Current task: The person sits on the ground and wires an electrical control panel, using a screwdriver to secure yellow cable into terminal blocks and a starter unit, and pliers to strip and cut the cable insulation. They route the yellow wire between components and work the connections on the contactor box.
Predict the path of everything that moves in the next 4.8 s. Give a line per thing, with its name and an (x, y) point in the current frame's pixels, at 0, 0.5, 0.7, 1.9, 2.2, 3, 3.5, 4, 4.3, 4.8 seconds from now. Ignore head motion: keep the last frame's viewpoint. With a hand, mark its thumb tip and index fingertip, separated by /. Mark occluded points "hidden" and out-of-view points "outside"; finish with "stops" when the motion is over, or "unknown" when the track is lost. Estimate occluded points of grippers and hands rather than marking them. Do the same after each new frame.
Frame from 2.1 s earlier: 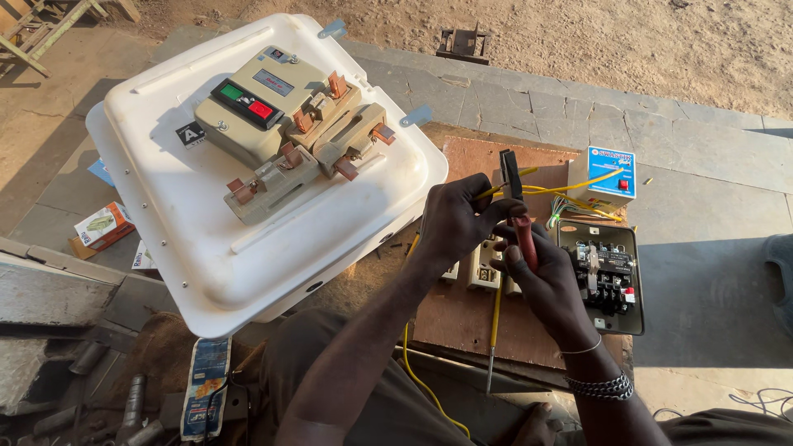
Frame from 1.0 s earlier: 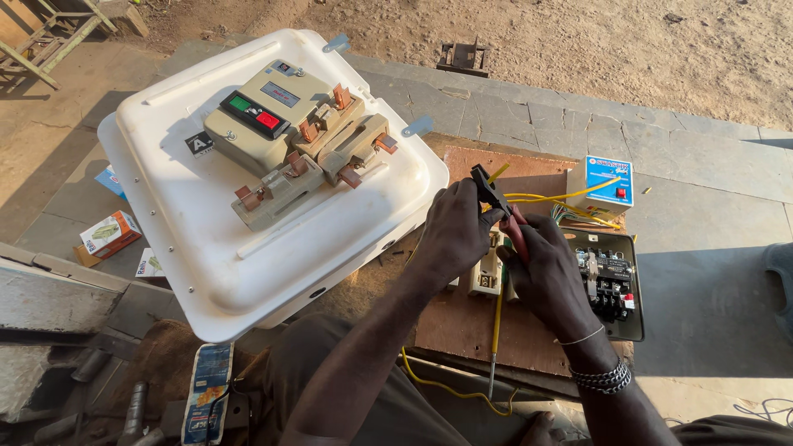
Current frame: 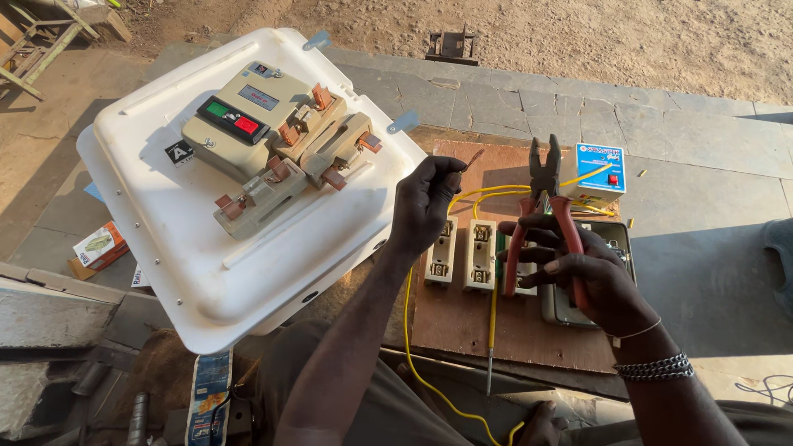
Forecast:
red-handled pliers: (545, 213) (528, 260) (530, 268) (534, 263) (538, 280) (542, 281) (541, 278) (546, 276) (545, 278) (553, 269)
loose length of yellow wire: (406, 334) (455, 208) (461, 206) (459, 218) (468, 207) (465, 203) (468, 217) (482, 207) (377, 334) (429, 375)
left hand: (461, 178)/(461, 173) (457, 195)/(463, 197) (459, 202)/(465, 205) (458, 212)/(461, 215) (460, 203)/(466, 203) (460, 201)/(465, 203) (463, 210)/(467, 209) (473, 203)/(480, 205) (473, 212)/(480, 212) (475, 203)/(481, 204)
right hand: (552, 269)/(523, 225) (578, 307)/(534, 289) (583, 307)/(556, 295) (571, 324)/(532, 285) (590, 320)/(536, 305) (585, 321)/(540, 298) (586, 321)/(548, 306) (606, 318)/(545, 301) (605, 313)/(565, 303) (605, 307)/(549, 287)

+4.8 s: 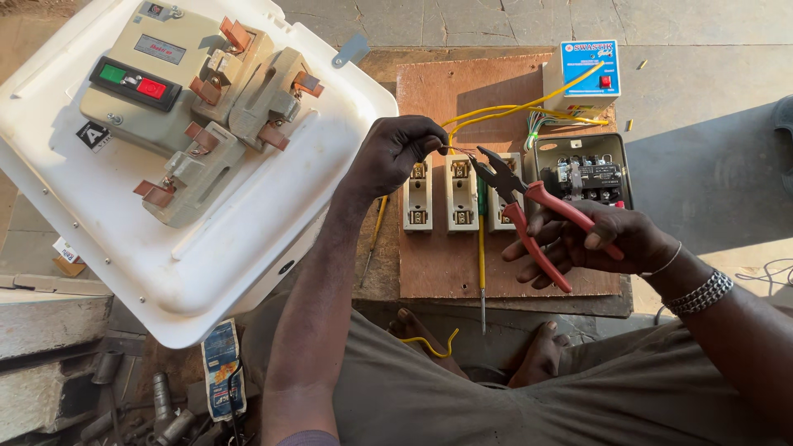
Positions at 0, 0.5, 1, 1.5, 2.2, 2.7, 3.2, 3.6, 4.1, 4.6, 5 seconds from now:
red-handled pliers: (533, 208) (527, 210) (534, 205) (534, 213) (535, 219) (527, 224) (529, 225) (531, 228) (531, 235) (541, 197) (539, 228)
loose length of yellow wire: (409, 339) (356, 298) (393, 315) (388, 317) (390, 326) (349, 302) (355, 298) (357, 301) (356, 305) (354, 291) (360, 297)
left hand: (437, 142)/(444, 142) (436, 153)/(442, 155) (437, 133)/(441, 134) (432, 150)/(439, 152) (431, 142)/(439, 142) (422, 152)/(429, 156) (426, 140)/(432, 139) (431, 153)/(440, 152) (429, 157)/(440, 155) (418, 139)/(422, 141) (434, 146)/(441, 144)
right hand: (592, 246)/(529, 228) (573, 257)/(537, 232) (602, 246)/(529, 232) (590, 262)/(544, 250) (622, 259)/(530, 240) (588, 283)/(548, 250) (605, 277)/(518, 242) (621, 274)/(542, 260) (609, 277)/(565, 269) (574, 277)/(547, 215) (630, 280)/(537, 249)

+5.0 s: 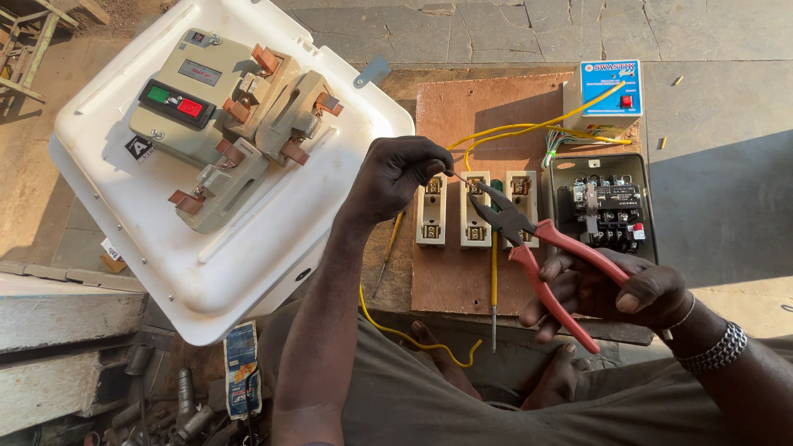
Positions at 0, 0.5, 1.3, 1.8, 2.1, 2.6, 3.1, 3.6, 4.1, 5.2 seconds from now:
red-handled pliers: (540, 249) (543, 247) (512, 229) (414, 265) (437, 265) stops
loose length of yellow wire: (364, 307) (364, 308) (360, 307) (367, 278) (400, 302) (519, 323) (531, 332) (597, 203) (534, 316) (563, 344)
left hand: (442, 165)/(448, 163) (438, 166)/(445, 164) (414, 147)/(418, 152) (438, 173)/(454, 166) (492, 200)/(509, 195) (559, 208)/(574, 195) (572, 207)/(588, 185) (593, 217)/(610, 191) (586, 216)/(607, 215) (601, 231)/(618, 239)
right hand: (633, 306)/(541, 269) (628, 309)/(565, 281) (545, 306)/(515, 250) (453, 288)/(442, 263) (535, 211)/(538, 188) (591, 179)/(604, 183) (611, 175)/(619, 168) (618, 175)/(626, 184) (659, 196)/(622, 193) (643, 203)/(612, 211)

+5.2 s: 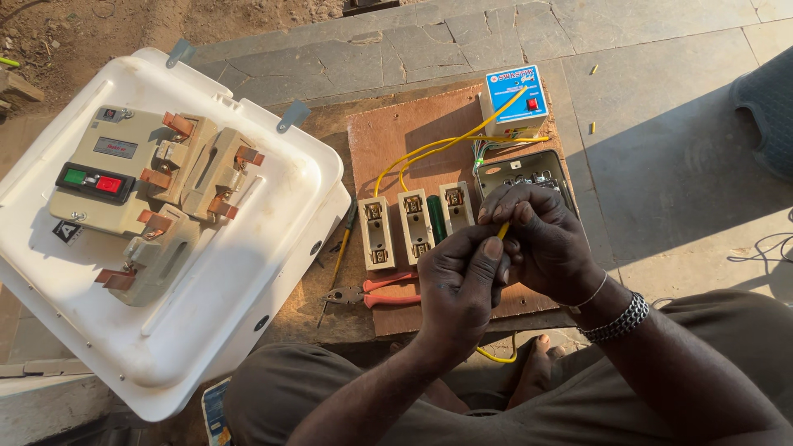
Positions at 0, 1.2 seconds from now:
loose length of yellow wire: (483, 352) (612, 233)
left hand: (496, 240)/(513, 244) (460, 275)/(461, 273)
right hand: (528, 208)/(506, 218) (618, 254)/(630, 256)

